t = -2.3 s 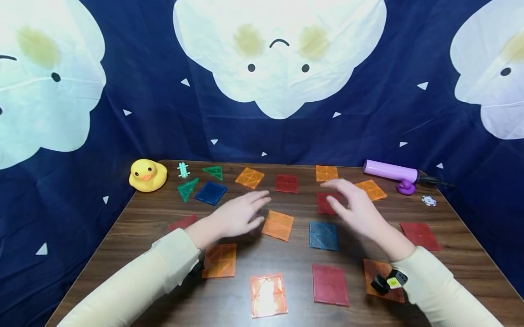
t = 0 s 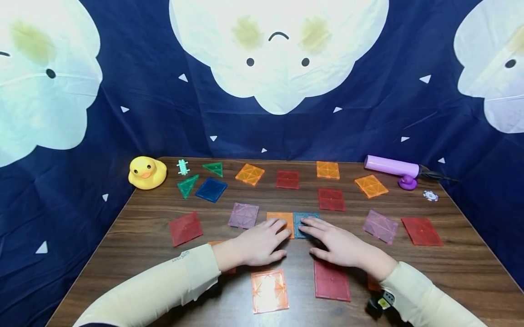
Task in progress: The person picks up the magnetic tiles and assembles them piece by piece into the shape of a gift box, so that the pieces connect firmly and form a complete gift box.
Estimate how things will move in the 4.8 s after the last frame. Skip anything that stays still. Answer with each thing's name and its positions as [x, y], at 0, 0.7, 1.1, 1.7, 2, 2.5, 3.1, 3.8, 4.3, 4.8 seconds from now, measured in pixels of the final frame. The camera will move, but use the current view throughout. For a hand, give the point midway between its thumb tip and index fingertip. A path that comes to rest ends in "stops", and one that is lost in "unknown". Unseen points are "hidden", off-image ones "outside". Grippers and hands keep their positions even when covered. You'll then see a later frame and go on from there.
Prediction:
red square magnetic tile: [332, 280] [332, 279] [329, 276] [314, 256] [313, 252] [312, 252] [308, 246] stops
orange square magnetic tile: [269, 291] [269, 291] [269, 291] [269, 291] [269, 291] [269, 291] [270, 291] [275, 264] [282, 253] [282, 253]
left hand: [283, 244] [281, 230] stops
right hand: [298, 239] [328, 287] [322, 288] [309, 266] [308, 262] [306, 263] [265, 312] [265, 279] [274, 267] [282, 262]

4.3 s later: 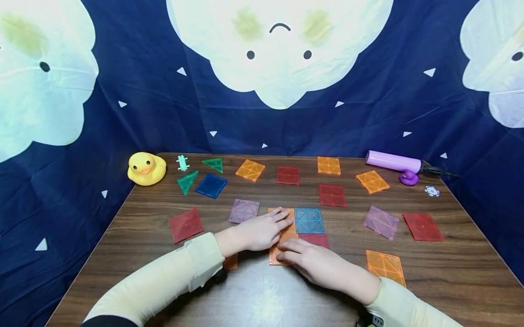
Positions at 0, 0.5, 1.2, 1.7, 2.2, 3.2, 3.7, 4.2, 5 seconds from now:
orange square magnetic tile: [283, 250] [283, 250] [284, 250] [283, 247] [280, 242] [280, 240] [280, 239] [281, 239] hidden
red square magnetic tile: [332, 195] [332, 195] [332, 195] [332, 196] [338, 201] [330, 212] stops
orange square magnetic tile: [386, 269] [386, 269] [386, 269] [386, 269] [386, 269] [386, 269] [386, 269] [386, 270] [350, 251]
left hand: [281, 228] [284, 229] [289, 240] [287, 240] [284, 238] unknown
right hand: [275, 264] [283, 259] [324, 203] [318, 207] [326, 214] [319, 225] [332, 232] [368, 266] [336, 258]

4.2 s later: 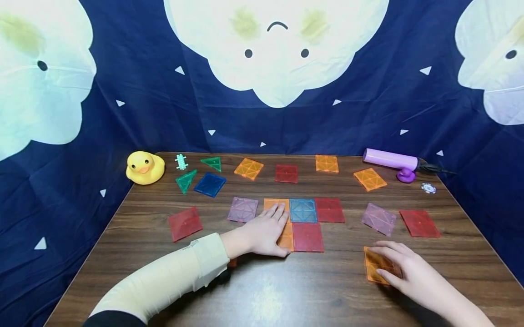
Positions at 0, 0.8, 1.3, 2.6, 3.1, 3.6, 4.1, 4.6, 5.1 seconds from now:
orange square magnetic tile: [383, 265] [348, 248] [335, 237] [333, 236] [334, 236] [334, 236] [334, 236] [333, 236] [330, 239]
orange square magnetic tile: [232, 263] [232, 263] [232, 263] [232, 263] [232, 263] [232, 263] [230, 251] [229, 246] [242, 239]
right hand: [365, 262] [334, 255] [323, 246] [309, 237] stops

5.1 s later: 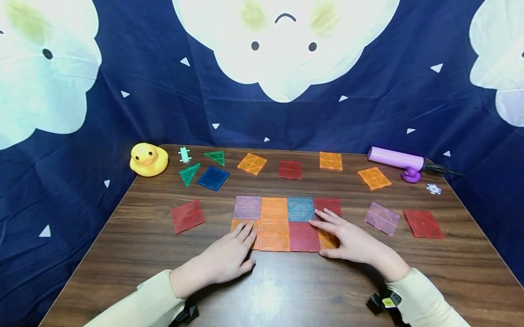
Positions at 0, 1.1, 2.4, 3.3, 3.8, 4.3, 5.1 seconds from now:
red square magnetic tile: [290, 170] [290, 170] [274, 189] [277, 185] stops
orange square magnetic tile: [331, 161] [331, 161] [331, 161] [325, 162] [303, 180] [299, 186] [301, 184]
left hand: [249, 245] [268, 242] unknown
right hand: [308, 238] [290, 188] [263, 198] [315, 170] [295, 189] [290, 197] [312, 187]

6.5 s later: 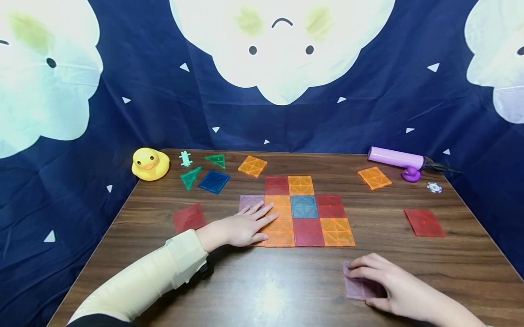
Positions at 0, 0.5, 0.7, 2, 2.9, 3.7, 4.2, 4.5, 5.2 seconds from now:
purple square magnetic tile: [362, 282] [300, 278] [285, 270] [282, 264] [282, 264] [282, 264] [282, 264] [282, 264] hidden
red square magnetic tile: [424, 223] [424, 223] [424, 223] [420, 228] [337, 272] [311, 261] stops
right hand: [348, 289] [286, 287] [270, 280] [400, 227] [321, 275] [295, 264] [337, 206] [337, 208] [338, 200]

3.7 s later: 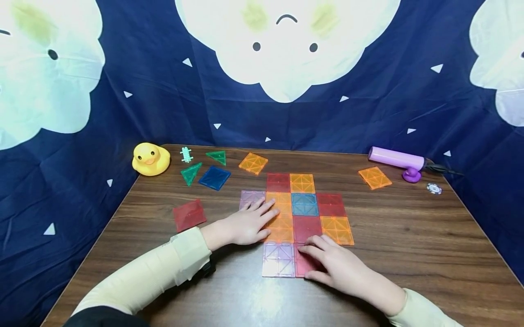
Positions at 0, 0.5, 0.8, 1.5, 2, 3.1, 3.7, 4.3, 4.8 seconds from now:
red square magnetic tile: [331, 205] [331, 205] [331, 205] [331, 200] [328, 198] [323, 197] stops
orange square magnetic tile: [337, 231] [337, 231] [337, 231] [337, 226] [334, 223] [329, 220] stops
purple square magnetic tile: [278, 260] [278, 260] [278, 260] hidden hidden [276, 236] stops
red square magnetic tile: [310, 260] [311, 261] [311, 261] [312, 260] [314, 259] [313, 239] stops
left hand: [269, 222] [292, 258] [294, 263] [295, 262] [296, 264] [304, 245] [286, 223] [231, 201] [230, 198]
right hand: [294, 262] [337, 206] [337, 207] [339, 200] [332, 197] [321, 197] stops

